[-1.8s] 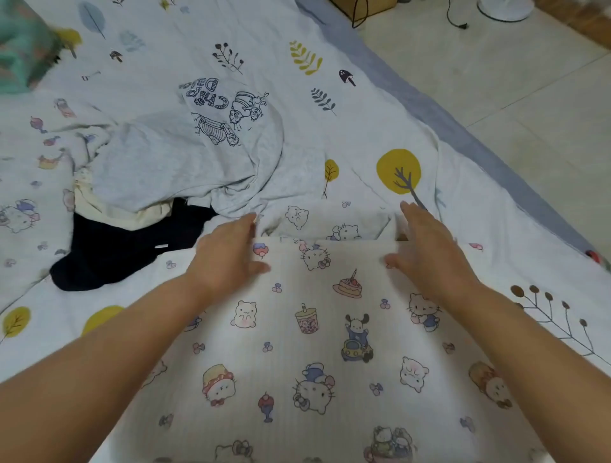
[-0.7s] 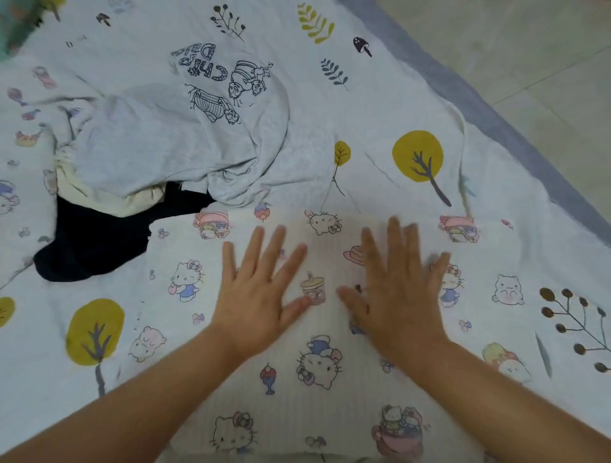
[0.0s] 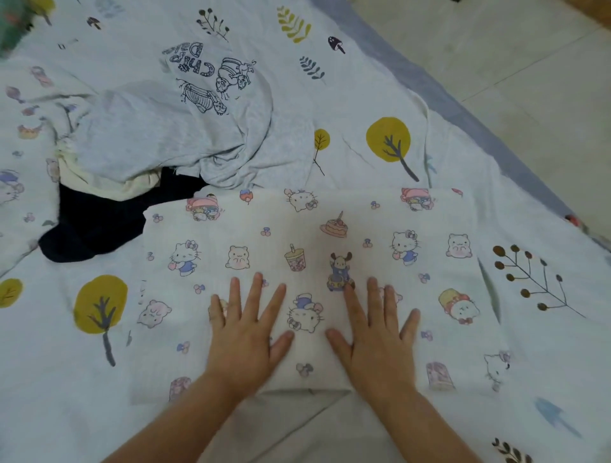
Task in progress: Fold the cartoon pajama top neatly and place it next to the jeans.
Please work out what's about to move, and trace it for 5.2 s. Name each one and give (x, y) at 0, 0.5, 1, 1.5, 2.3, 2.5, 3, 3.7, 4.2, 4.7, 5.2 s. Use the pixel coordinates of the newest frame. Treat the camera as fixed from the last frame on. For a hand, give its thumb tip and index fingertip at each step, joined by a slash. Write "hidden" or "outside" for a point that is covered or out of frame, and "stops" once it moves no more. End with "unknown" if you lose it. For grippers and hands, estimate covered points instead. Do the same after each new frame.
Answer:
cartoon pajama top: (315, 289) (306, 289) (297, 289) (240, 297) (204, 277) (192, 295) (195, 300) (184, 302) (184, 302) (181, 308) (181, 315)
left hand: (290, 324)/(279, 286) (328, 324)/(312, 278) (314, 309)/(308, 275) (170, 249)/(221, 265) (174, 263)/(174, 247) (144, 301)/(133, 304) (129, 284)/(127, 284) (152, 247)/(132, 218) (177, 293)/(164, 256) (147, 311)/(104, 282) (169, 335)/(142, 280)
right hand: (330, 320)/(350, 293) (471, 344)/(490, 341) (440, 331)/(443, 321) (199, 405)/(191, 332) (165, 398)/(161, 357) (192, 341)/(196, 298) (187, 328)/(227, 274) (185, 279)/(228, 226) (187, 288)/(222, 238) (218, 309)/(256, 261) (213, 315)/(244, 263)

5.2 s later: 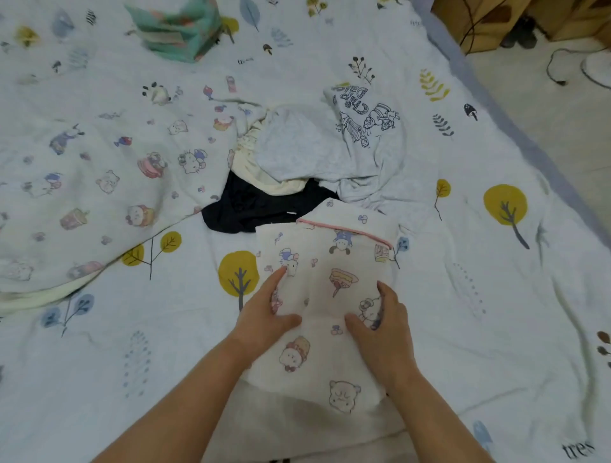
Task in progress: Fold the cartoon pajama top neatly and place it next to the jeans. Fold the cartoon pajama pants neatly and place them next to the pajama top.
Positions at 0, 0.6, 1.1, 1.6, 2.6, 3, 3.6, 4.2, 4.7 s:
cartoon pajama top: (323, 304) (324, 345) hidden hidden outside stops
cartoon pajama pants: (110, 181) (110, 181) (110, 181) (110, 181) (110, 181) (110, 181) (110, 181) (110, 181) (194, 196)
left hand: (302, 316)/(287, 265) (274, 339)/(246, 254) unknown
right hand: (346, 312)/(375, 277) (373, 309)/(389, 228) unknown

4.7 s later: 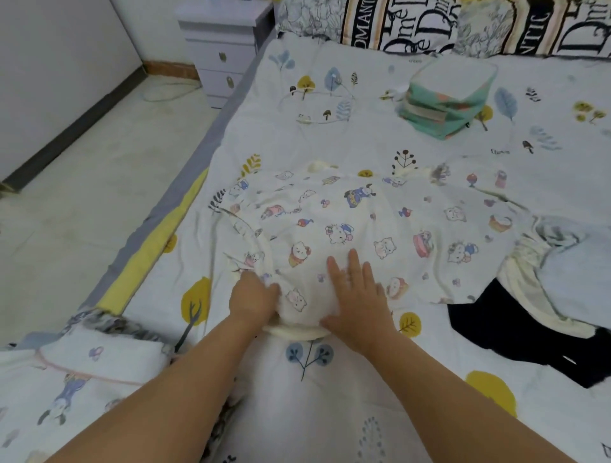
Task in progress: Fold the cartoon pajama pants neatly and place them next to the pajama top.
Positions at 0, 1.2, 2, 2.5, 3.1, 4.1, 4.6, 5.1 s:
cartoon pajama pants: (363, 243) hidden hidden hidden outside outside outside outside

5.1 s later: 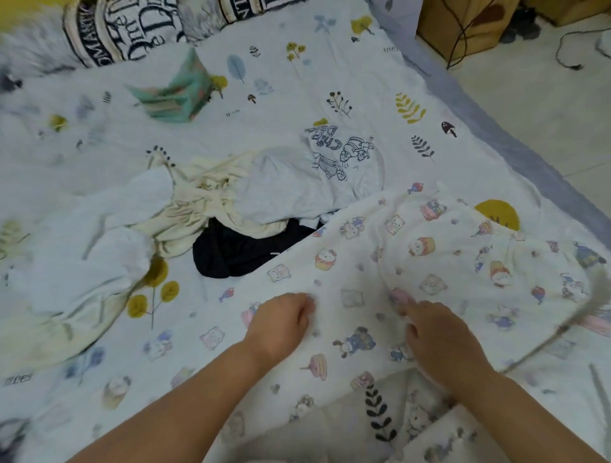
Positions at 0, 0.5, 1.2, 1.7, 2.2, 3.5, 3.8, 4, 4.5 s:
cartoon pajama pants: (372, 320) (372, 320) (347, 274) (338, 293) (347, 308) (360, 319) (347, 348) (306, 377) (306, 400)
left hand: (299, 304)/(307, 305) (112, 378)/(114, 354) (83, 330)/(75, 324) (96, 344)/(106, 351) (74, 411)/(73, 390) outside outside/(143, 462) outside outside
right hand: (405, 313)/(394, 294) (236, 345)/(232, 305) (235, 271)/(239, 257) (186, 398)/(185, 362) (161, 429)/(168, 411) (348, 356)/(363, 381) (348, 360)/(367, 386) (282, 451)/outside outside

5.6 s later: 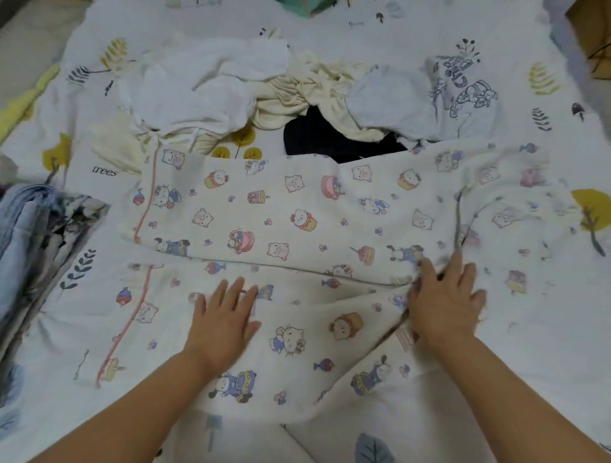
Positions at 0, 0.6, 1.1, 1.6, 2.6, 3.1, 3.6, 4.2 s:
cartoon pajama pants: (344, 272) (371, 279) (347, 276) (376, 218) (392, 205) (387, 208) (402, 260) (394, 258)
left hand: (264, 314)/(251, 288) (269, 299)/(268, 301) (422, 451)/(412, 400) (400, 237)/(391, 249) (320, 131)/(323, 137) (326, 162)/(318, 171) (365, 208)/(362, 188) (357, 240)/(365, 211)
right hand: (419, 282)/(429, 256) (575, 426)/(601, 430) (598, 363)/outside outside (576, 155)/(585, 164) (548, 183)/(553, 190) outside (492, 249)/(492, 236)

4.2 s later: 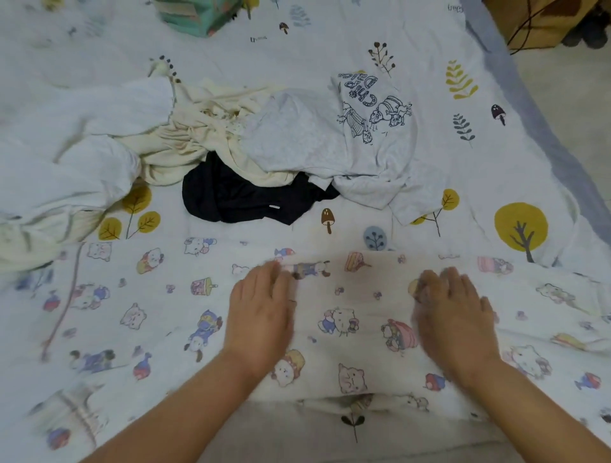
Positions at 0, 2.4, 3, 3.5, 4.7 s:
cartoon pajama pants: (320, 329) (240, 354) (169, 380) (320, 343) (360, 355)
left hand: (277, 314)/(281, 278) outside outside (238, 333)/(249, 305) (244, 357)/(233, 324)
right hand: (425, 302)/(427, 280) (189, 339)/(225, 302) (206, 363)/(244, 311) (297, 312)/(261, 325) (302, 361)/(327, 315)

